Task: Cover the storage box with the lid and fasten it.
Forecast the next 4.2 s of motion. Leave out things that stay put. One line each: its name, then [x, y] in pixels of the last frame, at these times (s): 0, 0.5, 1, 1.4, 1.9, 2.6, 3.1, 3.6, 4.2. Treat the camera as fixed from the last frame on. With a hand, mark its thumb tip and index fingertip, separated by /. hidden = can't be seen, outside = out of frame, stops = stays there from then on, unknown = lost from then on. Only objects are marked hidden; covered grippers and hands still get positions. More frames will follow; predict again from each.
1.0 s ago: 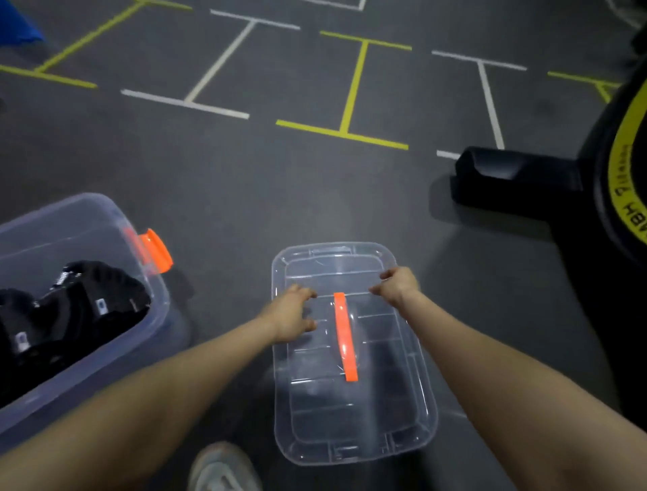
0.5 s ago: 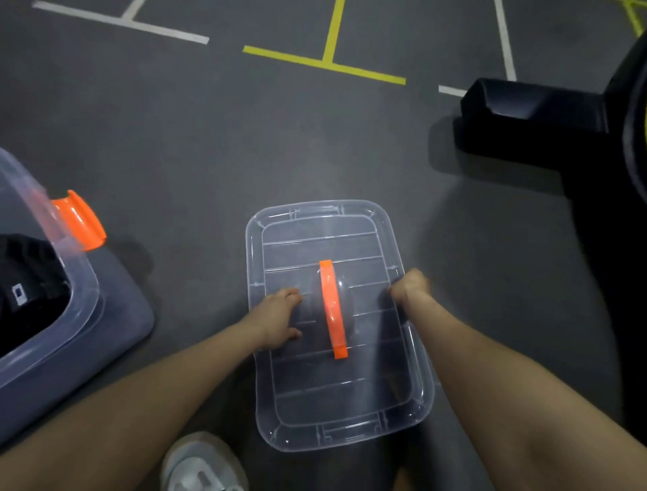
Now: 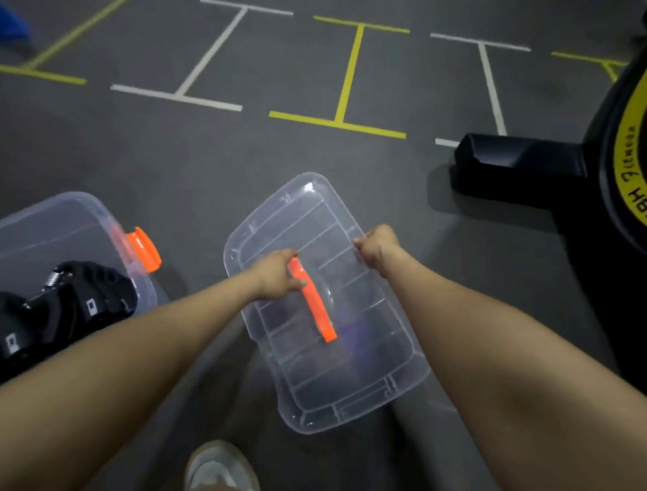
clear plastic lid with orange handle: [323, 304] [83, 106] outside outside outside outside outside outside outside
left hand: [305, 283]/[295, 251] [13, 5]/[55, 70] outside outside outside outside outside outside [44, 336]/[22, 285]
right hand: [354, 242]/[358, 249] [131, 146]/[159, 127] outside outside outside outside outside [18, 399]/outside [83, 254]/[93, 227]

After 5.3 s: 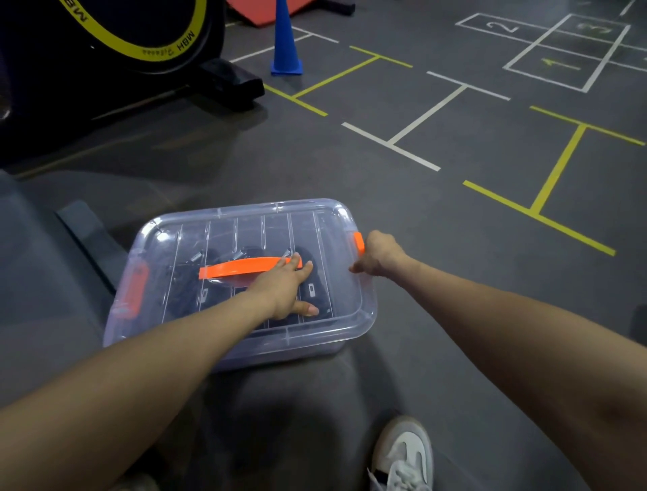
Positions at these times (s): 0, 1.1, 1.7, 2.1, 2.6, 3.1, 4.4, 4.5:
clear plastic lid with orange handle: [246, 276] [248, 274] [249, 275] [249, 274] [245, 277] [239, 270] [203, 235] [200, 237]
clear storage box with orange latches: [246, 304] [246, 304] [246, 304] [246, 304] [249, 310] [241, 303] [208, 265] [205, 267]
left hand: [317, 308]/[312, 256] [121, 294]/[129, 307] [140, 288]/[124, 298] [185, 273]/[170, 255] [235, 348]/[243, 323] [217, 326]/[230, 311] [264, 304]/[254, 276] [250, 308]/[243, 280]
right hand: [350, 269]/[365, 258] [175, 318]/[171, 275] [173, 315]/[170, 273] [192, 313]/[188, 277] [301, 316]/[286, 271] [290, 312]/[276, 272] [261, 271]/[257, 260] [252, 279]/[248, 263]

